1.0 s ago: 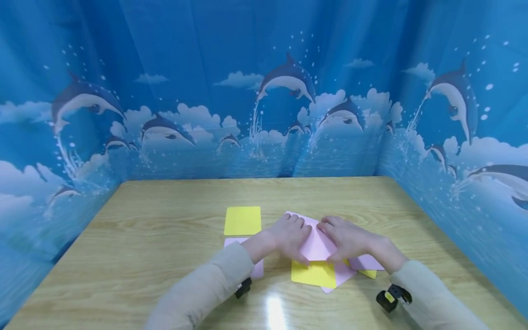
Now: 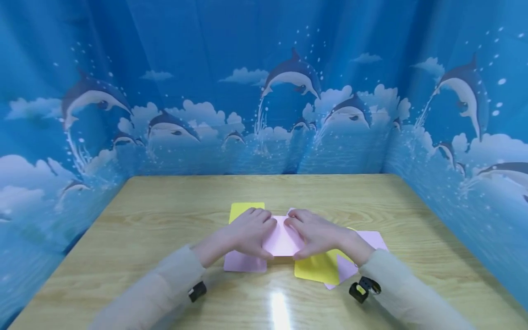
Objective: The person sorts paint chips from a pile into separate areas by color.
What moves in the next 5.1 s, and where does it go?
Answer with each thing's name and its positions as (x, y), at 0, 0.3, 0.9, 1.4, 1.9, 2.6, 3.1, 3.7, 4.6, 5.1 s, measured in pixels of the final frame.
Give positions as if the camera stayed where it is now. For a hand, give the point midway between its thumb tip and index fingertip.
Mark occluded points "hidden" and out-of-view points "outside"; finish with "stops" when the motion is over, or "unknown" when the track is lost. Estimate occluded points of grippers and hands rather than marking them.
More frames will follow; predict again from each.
pink square paint chip: (281, 236) (265, 239) (244, 250) stops
left hand: (273, 242) (259, 246) (238, 256) (238, 257) (238, 257) (239, 256) (242, 251) (266, 243) (298, 258) (303, 264)
right hand: (289, 240) (273, 243) (253, 256) (251, 259) (251, 259) (252, 259) (256, 251) (281, 243) (317, 255) (321, 260)

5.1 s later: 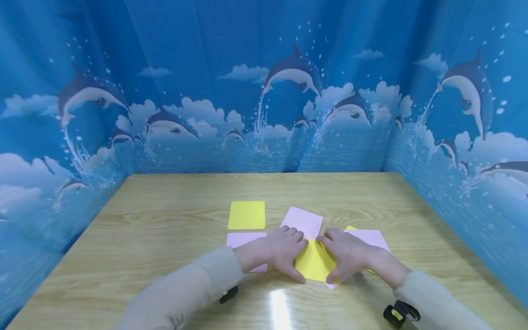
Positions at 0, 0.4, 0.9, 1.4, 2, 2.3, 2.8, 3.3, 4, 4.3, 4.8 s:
yellow square paint chip: (315, 260) (315, 262) (314, 261) (314, 261) (313, 256) (309, 246) (285, 236) (269, 225) (250, 212) stops
left hand: (303, 264) (306, 265) (306, 264) (305, 265) (306, 261) (301, 250) (277, 239) (257, 228) (242, 215) stops
right hand: (322, 259) (322, 262) (322, 261) (321, 262) (320, 257) (315, 246) (294, 238) (282, 226) (261, 216) (259, 214) (257, 214)

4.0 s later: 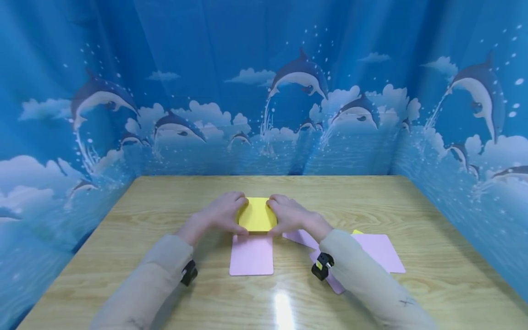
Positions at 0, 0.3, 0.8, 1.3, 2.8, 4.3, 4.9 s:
left hand: (248, 217) (245, 217) (244, 217) (244, 219) (275, 218) (301, 228) (301, 228)
right hand: (267, 218) (265, 216) (262, 216) (261, 217) (305, 218) (312, 231) (311, 230)

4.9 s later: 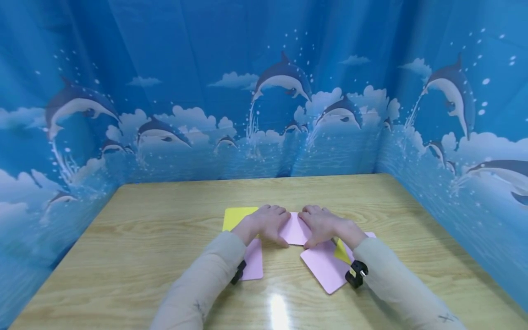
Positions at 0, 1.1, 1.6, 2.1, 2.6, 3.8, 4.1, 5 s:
pink square paint chip: (295, 229) (279, 232) (262, 244) (244, 255) (238, 261) stops
left hand: (290, 230) (272, 234) (253, 249) (238, 259) (232, 266) (244, 252) (258, 246) (300, 239)
right hand: (299, 231) (288, 235) (271, 246) (254, 257) (248, 264) (261, 246) (283, 236) (331, 235)

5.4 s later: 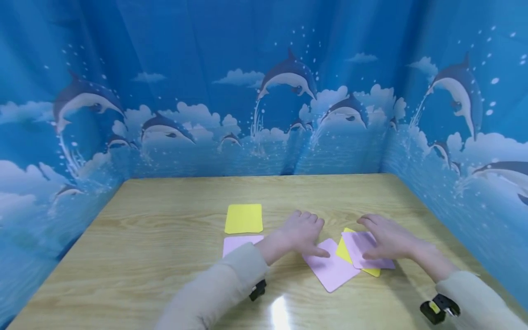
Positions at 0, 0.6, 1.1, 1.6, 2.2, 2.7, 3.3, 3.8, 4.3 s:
pink square paint chip: (365, 250) (365, 250) (362, 251) (363, 250) (364, 251) (363, 250) (363, 251) (362, 244) (331, 235)
left hand: (324, 240) (349, 247) (355, 259) (357, 258) (356, 258) (356, 256) (355, 255) (352, 252) (320, 241)
right hand: (360, 238) (374, 251) (374, 254) (374, 254) (375, 254) (374, 253) (370, 253) (369, 244) (339, 236)

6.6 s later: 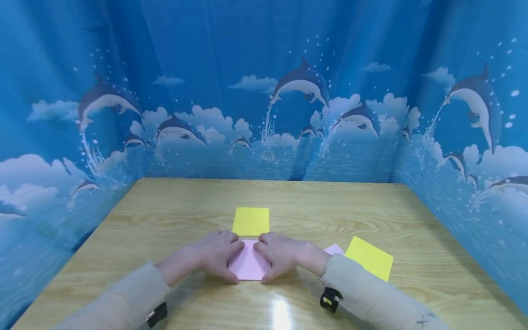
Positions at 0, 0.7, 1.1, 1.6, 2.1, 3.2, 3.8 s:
left hand: (240, 265) (244, 263) (262, 251) (289, 254) (317, 252) (361, 260) (359, 267)
right hand: (257, 266) (261, 261) (286, 245) (323, 243) (354, 248) (372, 265) (370, 268)

